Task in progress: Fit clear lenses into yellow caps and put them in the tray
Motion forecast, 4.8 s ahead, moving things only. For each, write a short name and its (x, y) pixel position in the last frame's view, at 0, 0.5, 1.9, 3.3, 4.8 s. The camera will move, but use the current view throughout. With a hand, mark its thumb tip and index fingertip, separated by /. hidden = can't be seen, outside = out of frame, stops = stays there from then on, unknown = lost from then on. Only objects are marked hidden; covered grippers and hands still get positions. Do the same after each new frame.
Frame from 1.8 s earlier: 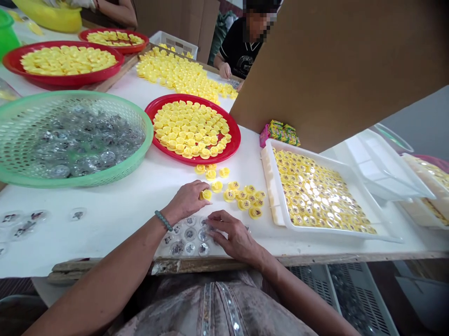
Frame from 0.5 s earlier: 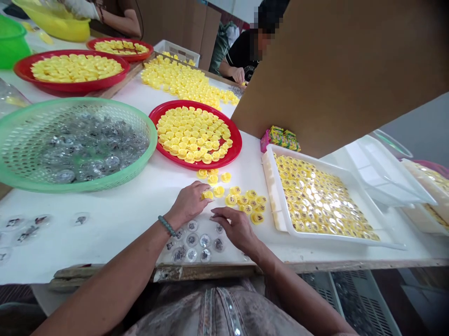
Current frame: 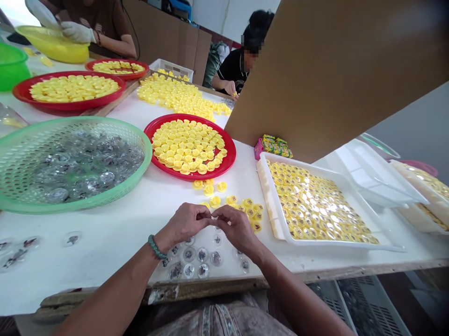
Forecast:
yellow cap: (206, 205) (206, 205) (208, 215) (220, 211) hidden
clear lens: (213, 220) (217, 220) (208, 214) (220, 210) hidden
clear lens: hidden hidden (218, 228) (218, 228) (217, 210)
left hand: (212, 220)/(212, 222) (209, 222)/(211, 223) (204, 215)/(211, 213) (212, 215)/(207, 212) (219, 212)/(217, 209)
right hand: (214, 221)/(213, 219) (214, 224)/(210, 213) (213, 216)/(210, 217) (224, 215)/(221, 214) (221, 210)/(223, 207)

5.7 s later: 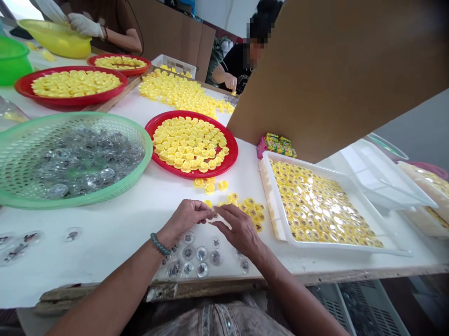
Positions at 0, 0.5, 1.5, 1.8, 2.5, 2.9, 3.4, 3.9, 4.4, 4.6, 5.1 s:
yellow cap: (208, 203) (210, 205) (206, 209) (207, 213) (210, 218) (213, 219) (211, 218) (212, 220) (214, 217) (214, 218) (220, 214)
clear lens: (213, 215) (217, 206) (214, 208) (210, 206) (212, 211) (213, 218) (211, 217) (211, 219) (214, 216) (214, 217) (220, 213)
left hand: (218, 211)/(213, 215) (204, 208)/(207, 203) (199, 211)/(210, 206) (200, 209)/(207, 207) (201, 217)/(211, 209) (209, 220)/(214, 215) (208, 218)/(212, 217) (207, 218)/(212, 217) (213, 214)/(215, 214) (216, 211)/(216, 214) (212, 205)/(208, 206)
right hand: (216, 221)/(211, 209) (219, 209)/(215, 200) (215, 211)/(212, 204) (214, 210)/(209, 204) (217, 217)/(212, 209) (215, 223)/(214, 215) (217, 223)/(212, 216) (217, 228)/(212, 218) (216, 224)/(213, 217) (217, 225)/(213, 217) (224, 206)/(221, 204)

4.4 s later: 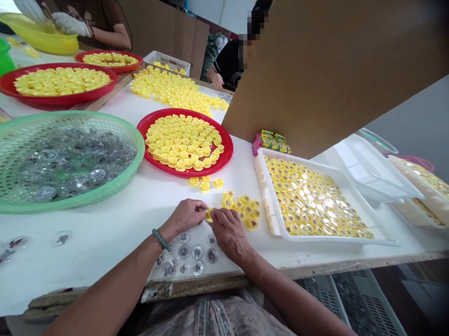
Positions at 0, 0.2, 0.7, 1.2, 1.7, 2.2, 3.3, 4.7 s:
yellow cap: (209, 216) (209, 216) (213, 212) (215, 214) stops
yellow cap: (218, 183) (218, 183) (218, 183) (200, 198) (201, 202) (203, 200) (203, 200) (202, 208)
clear lens: (209, 215) (209, 215) (213, 211) (215, 213) stops
clear lens: (212, 240) (212, 240) (212, 240) (212, 240) (211, 225) (210, 209) (204, 209) (202, 207)
left hand: (207, 213)/(210, 213) (211, 210)/(210, 213) (207, 204)/(203, 205) (197, 207)/(194, 195) (199, 207)/(201, 197) (208, 207)/(212, 207) (209, 203)/(206, 206) (197, 208)/(201, 206)
right hand: (211, 223)/(207, 216) (212, 223)/(208, 216) (219, 204)/(215, 202) (211, 203)/(206, 203) (219, 243)/(205, 240) (214, 211)/(213, 205) (207, 207)/(204, 201) (205, 210)/(199, 207)

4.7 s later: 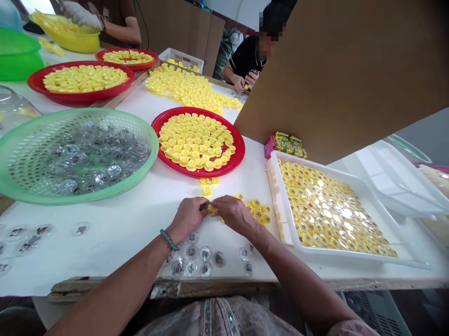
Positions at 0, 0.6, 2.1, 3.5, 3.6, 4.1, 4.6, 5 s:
yellow cap: (213, 209) (216, 210) (227, 204) (227, 204) (227, 204) (227, 204) hidden hidden
yellow cap: (207, 191) (207, 191) (205, 208) hidden hidden hidden hidden hidden
clear lens: (213, 208) (216, 209) (227, 203) (227, 203) (227, 203) (227, 203) hidden hidden
clear lens: (219, 259) (219, 259) (219, 259) (222, 259) (222, 258) (219, 224) (218, 209) (217, 210)
left hand: (208, 209)/(211, 207) (220, 207)/(210, 206) (207, 210)/(207, 200) (216, 213)/(212, 214) (217, 213)/(213, 214) (224, 221)/(221, 217) (219, 212)/(214, 212) (219, 211)/(215, 207)
right hand: (215, 211)/(209, 209) (216, 211)/(215, 211) (223, 262)/(213, 254) (229, 268)/(222, 252) (231, 266)/(223, 248) (223, 229)/(226, 225) (220, 216)/(224, 205) (218, 217)/(220, 206)

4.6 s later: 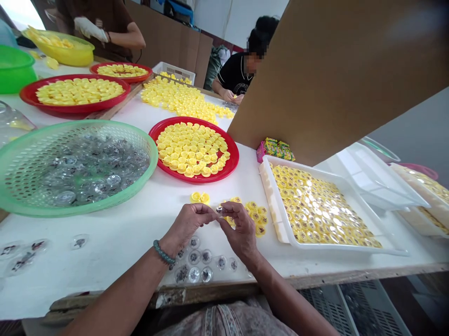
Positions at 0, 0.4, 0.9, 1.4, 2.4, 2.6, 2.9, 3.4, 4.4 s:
yellow cap: hidden hidden hidden hidden (209, 211) (209, 212) (209, 212) (216, 209) (218, 208)
clear lens: (218, 212) (217, 213) (218, 218) (216, 212) (209, 210) (209, 211) (209, 211) (215, 208) (218, 207)
left hand: (220, 214)/(215, 215) (220, 213)/(215, 210) (223, 217)/(218, 215) (220, 210)/(216, 209) (205, 215)/(207, 210) (206, 215)/(206, 208) (208, 212)/(204, 209) (205, 208)/(198, 209) (199, 206)/(199, 198)
right hand: (220, 219)/(224, 208) (219, 220)/(220, 209) (220, 220)/(221, 217) (215, 218)/(214, 209) (213, 215)/(208, 210) (213, 214)/(208, 214) (213, 214)/(210, 218) (219, 212)/(216, 211) (228, 260)/(223, 252)

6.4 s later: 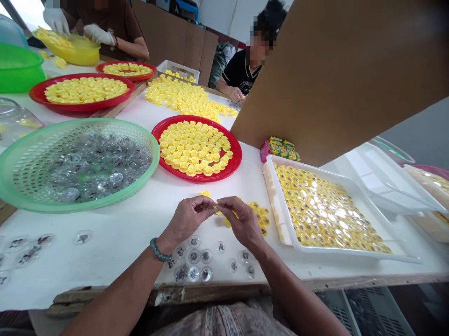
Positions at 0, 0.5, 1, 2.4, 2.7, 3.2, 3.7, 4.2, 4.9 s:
yellow cap: hidden hidden hidden (203, 212) (208, 215) (211, 219) (212, 220) (213, 222) (218, 213)
clear lens: (217, 207) (217, 208) (215, 204) (217, 221) (220, 220) (215, 217) (212, 219) (213, 220) (218, 212)
left hand: (220, 209)/(218, 206) (218, 207)/(215, 207) (218, 209)/(216, 201) (197, 215)/(209, 210) (207, 219)/(210, 207) (207, 217)/(211, 217) (207, 216)/(212, 218) (215, 218)/(211, 219) (206, 201)/(207, 191)
right hand: (223, 209)/(220, 203) (222, 204)/(222, 205) (220, 207)/(217, 204) (217, 222)/(219, 213) (222, 223)/(221, 215) (219, 222)/(214, 215) (215, 222)/(212, 217) (214, 224)/(212, 222) (222, 224)/(218, 217)

